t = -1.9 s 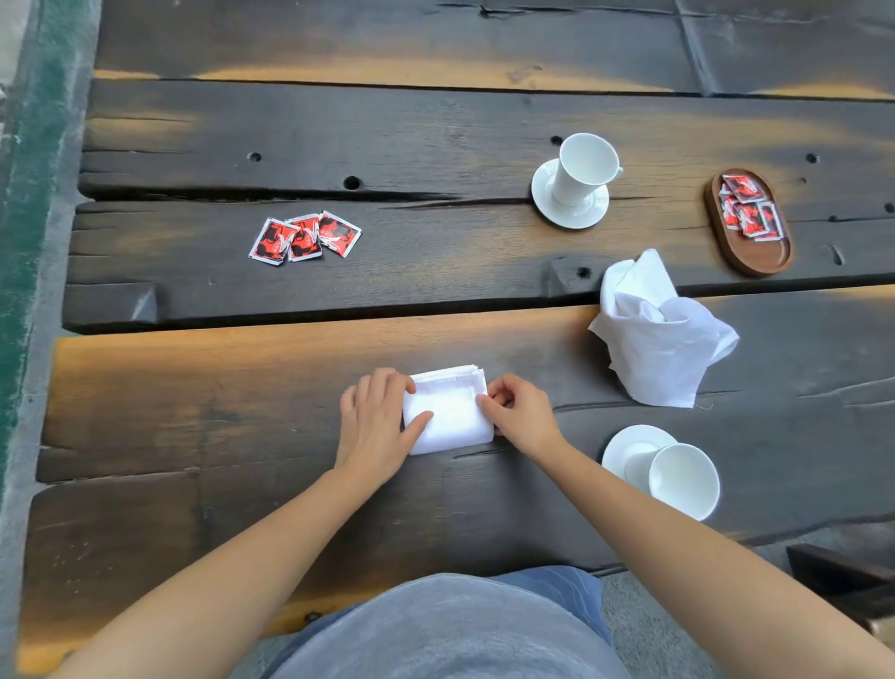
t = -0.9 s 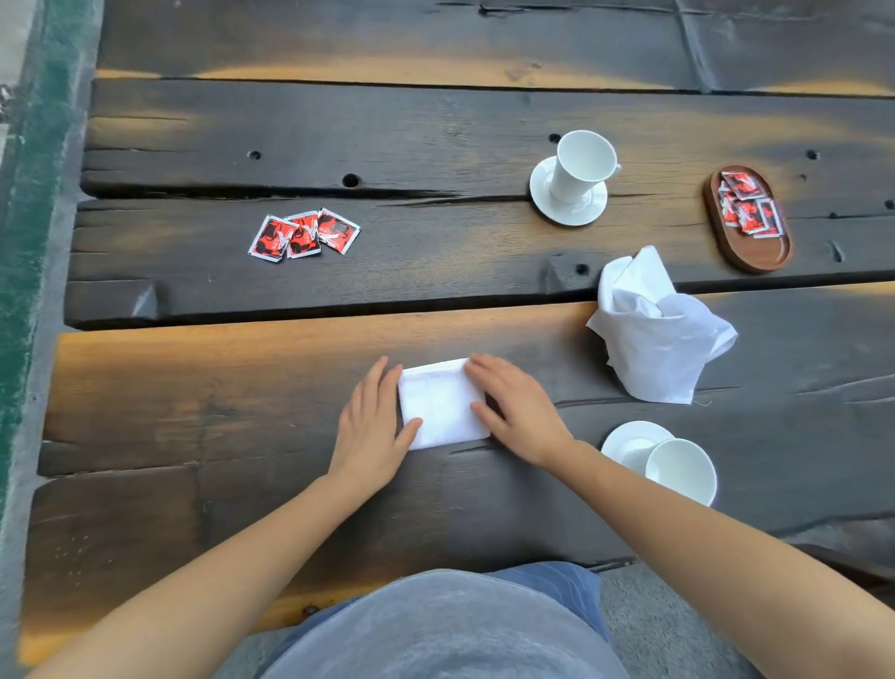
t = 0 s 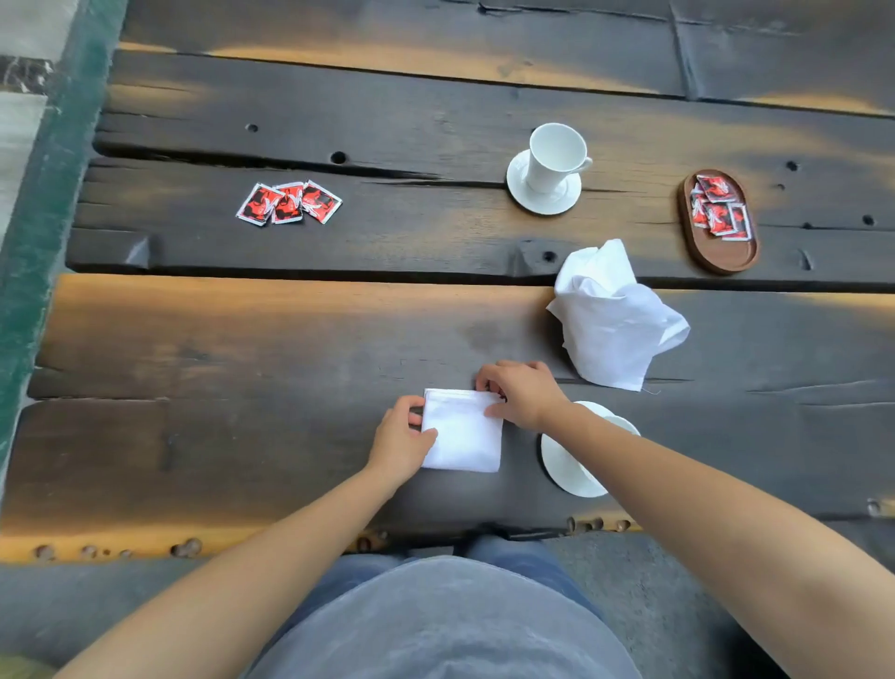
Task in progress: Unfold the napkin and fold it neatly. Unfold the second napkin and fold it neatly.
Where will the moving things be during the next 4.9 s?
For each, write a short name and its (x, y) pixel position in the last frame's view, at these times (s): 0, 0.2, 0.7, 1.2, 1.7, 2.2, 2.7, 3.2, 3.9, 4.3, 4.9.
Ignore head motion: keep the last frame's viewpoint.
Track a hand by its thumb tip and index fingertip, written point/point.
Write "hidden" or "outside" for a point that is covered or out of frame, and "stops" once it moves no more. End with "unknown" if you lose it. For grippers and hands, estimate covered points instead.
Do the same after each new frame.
white cloth napkin: (463, 430) (480, 440) (500, 441) stops
white cloth napkin: (613, 318) (613, 318) (613, 318) (601, 323) (599, 310) (564, 307) (481, 300) (327, 220) (293, 189) (264, 24) (336, 333)
left hand: (428, 431)/(425, 410) (445, 447)/(441, 431) (462, 443)/(458, 432) (478, 400)/(472, 392) (594, 361)/(573, 326) (556, 331)/(545, 264) (430, 136)/(452, 144) (50, 7)/(93, 1) outside outside (126, 426)/(120, 430)
right hand: (489, 407)/(482, 387) (505, 414)/(496, 393) (528, 413)/(518, 397) (597, 321)/(587, 274) (638, 268)/(642, 277) (589, 216)/(582, 217) (494, 210)/(477, 190) (474, 240)/(477, 264) (499, 77)/(493, 89) outside (502, 374)/(512, 380)

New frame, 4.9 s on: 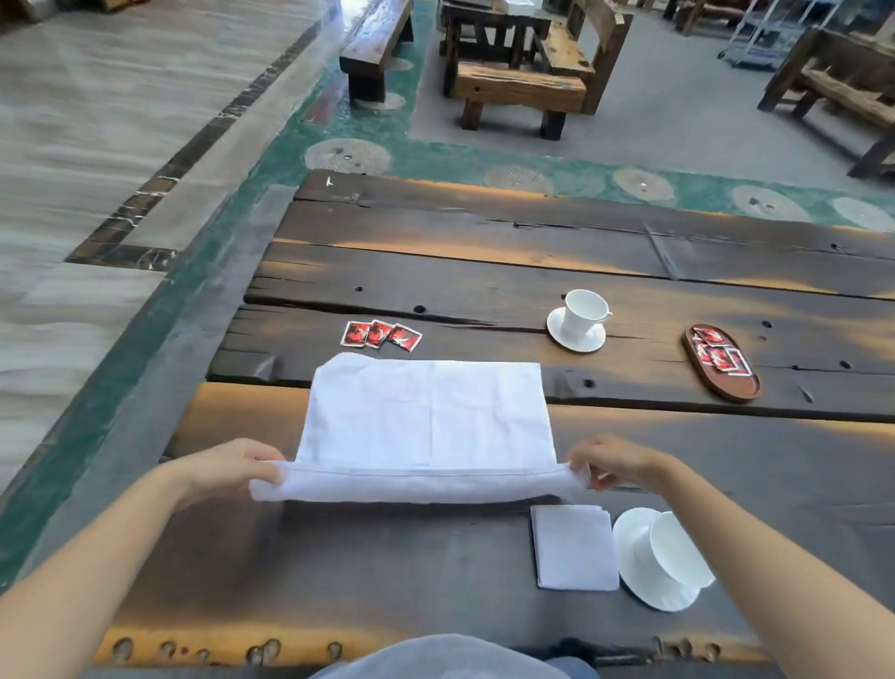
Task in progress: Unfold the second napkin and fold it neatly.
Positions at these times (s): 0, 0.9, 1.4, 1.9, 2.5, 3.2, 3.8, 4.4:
white cloth napkin: (427, 431) (425, 429) (420, 418) stops
left hand: (280, 484)/(275, 488) (294, 405)/(298, 402) (298, 386)/(301, 386) (312, 378)/(317, 381) (312, 376)/(310, 392) (308, 380)/(292, 373) (389, 465)/(395, 425) (305, 485)/(337, 450)
right hand: (574, 465)/(585, 468) (568, 392)/(571, 407) (534, 358)/(536, 368) (529, 359)/(534, 370) (528, 357)/(532, 371) (530, 355)/(530, 351) (454, 461)/(440, 420) (554, 450)/(533, 420)

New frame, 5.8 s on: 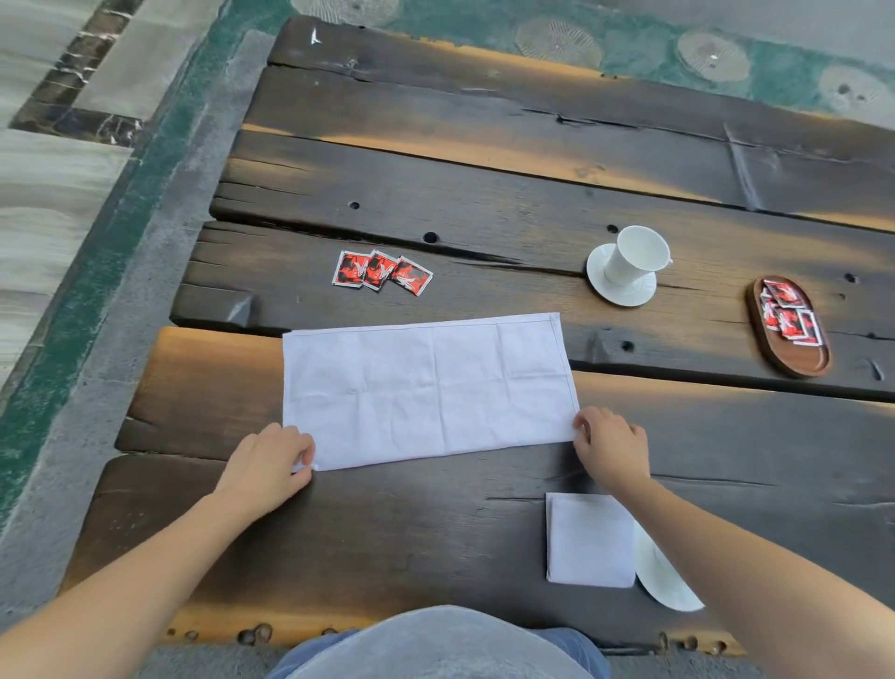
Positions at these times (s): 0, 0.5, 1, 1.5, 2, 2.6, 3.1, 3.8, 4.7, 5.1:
white cloth napkin: (432, 389) (441, 417) (455, 428) (444, 435) (444, 449) (446, 451) (449, 453) (454, 456) (444, 449) (442, 433)
left hand: (305, 460)/(305, 462) (403, 538)/(398, 555) (354, 524)/(385, 469) (355, 576)/(387, 512) (383, 602)/(390, 528) (387, 613)/(387, 525) (377, 569)/(395, 544) (367, 529)/(358, 548) (383, 398)/(390, 393) (393, 368)/(382, 386)
right hand: (587, 426)/(579, 423) (554, 405)/(559, 374) (421, 585)/(431, 549) (460, 608)/(477, 567) (491, 594)/(488, 582) (507, 576)/(507, 565) (507, 572)/(510, 566) (518, 525)/(536, 558) (518, 396)/(528, 426) (509, 376)/(522, 393)

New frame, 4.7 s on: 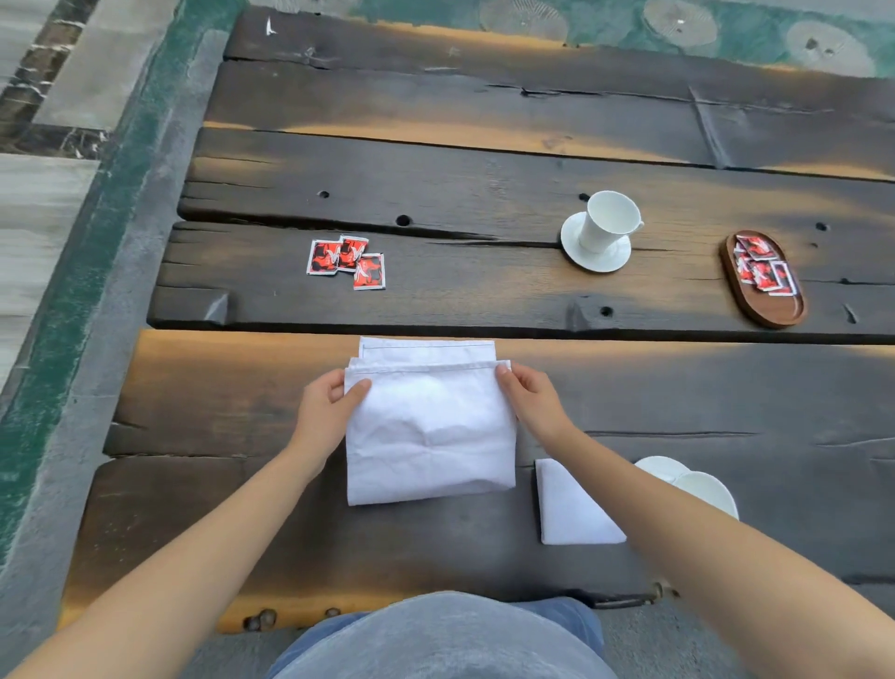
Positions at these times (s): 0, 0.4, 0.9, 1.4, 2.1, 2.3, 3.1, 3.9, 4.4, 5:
white cloth napkin: (429, 424) (428, 410) (428, 406) (427, 405) (429, 409) (429, 411) (426, 411) (426, 410) (422, 415) (420, 422)
left hand: (365, 379)/(372, 374) (374, 351)/(366, 370) (375, 344)/(360, 352) (420, 450)/(415, 370) (385, 481)/(391, 385) (376, 515)/(378, 473) (383, 500)/(387, 459) (354, 461)/(375, 450) (358, 467)/(361, 453) (351, 444)/(343, 444)
right hand: (499, 366)/(510, 394) (491, 349)/(504, 364) (493, 349)/(500, 362) (425, 454)/(423, 375) (487, 478)/(469, 390) (484, 488)/(482, 445) (502, 481)/(497, 469) (481, 499)/(470, 440) (501, 454)/(487, 443) (492, 437)/(499, 434)

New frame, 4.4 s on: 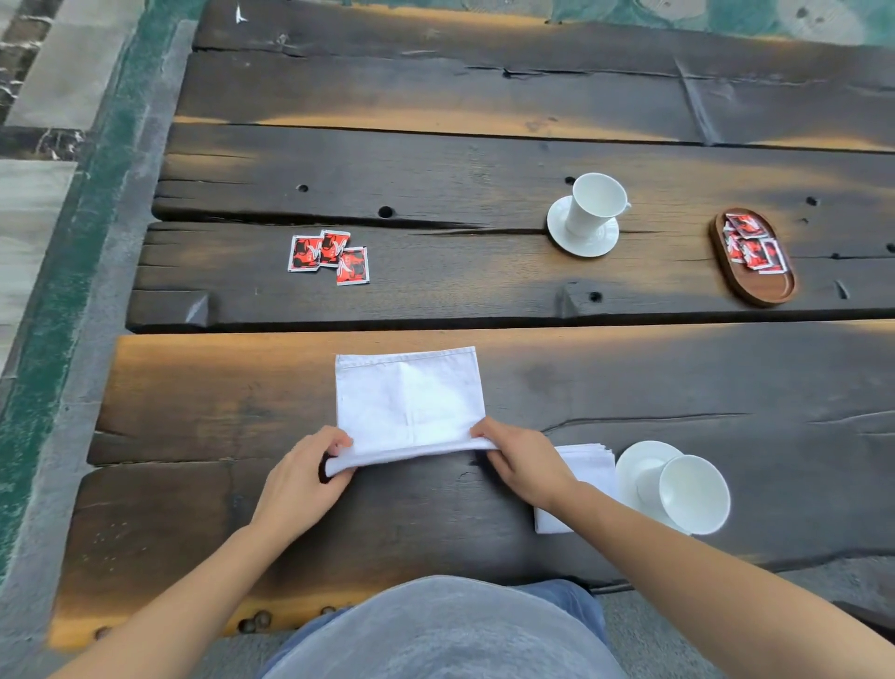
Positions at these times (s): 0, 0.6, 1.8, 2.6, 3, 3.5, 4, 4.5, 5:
white cloth napkin: (410, 410) (409, 418) (412, 434) (407, 435) (404, 435) (413, 434) (409, 430) (413, 465) (406, 457)
left hand: (347, 466)/(349, 452) (339, 443)/(331, 443) (335, 423)/(330, 436) (363, 451)/(354, 411) (395, 451)/(373, 410) (387, 454)/(364, 408) (440, 411)/(439, 376) (411, 402)/(403, 389) (396, 389)/(395, 369)
right hand: (492, 447)/(477, 435) (482, 429)/(489, 426) (484, 420)/(492, 423) (451, 441)/(442, 408) (417, 457)/(409, 410) (463, 445)/(459, 398) (480, 421)/(486, 410) (442, 384)/(437, 383) (436, 386)/(443, 380)

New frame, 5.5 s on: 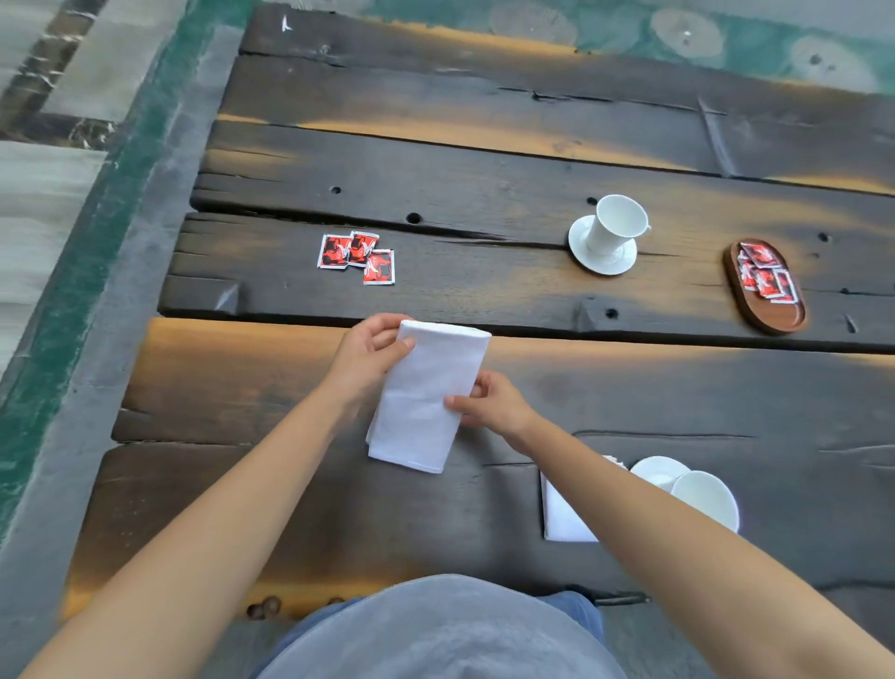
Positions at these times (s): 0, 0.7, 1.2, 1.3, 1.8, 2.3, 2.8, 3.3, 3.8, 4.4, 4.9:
white cloth napkin: (424, 396) (433, 495) (428, 485) (428, 484) (425, 488) (425, 492) (423, 487) (424, 486) (415, 495) stops
left hand: (410, 344)/(408, 324) (397, 517)/(407, 519) (403, 519)/(413, 501) (410, 513)/(415, 496) (398, 492)/(389, 517) (402, 491)/(372, 521) (391, 489)/(379, 495) (410, 516)/(407, 458) (403, 526)/(378, 475) (407, 525)/(385, 461) (404, 510)/(385, 447)
right hand: (447, 403)/(442, 385) (472, 507)/(447, 484) (474, 508)/(468, 506) (470, 506)/(470, 507) (467, 503)/(465, 507) (459, 478)/(481, 511) (456, 468)/(478, 496) (457, 480)/(462, 472) (451, 509)/(458, 466) (435, 508)/(438, 453) (433, 505)/(436, 448)

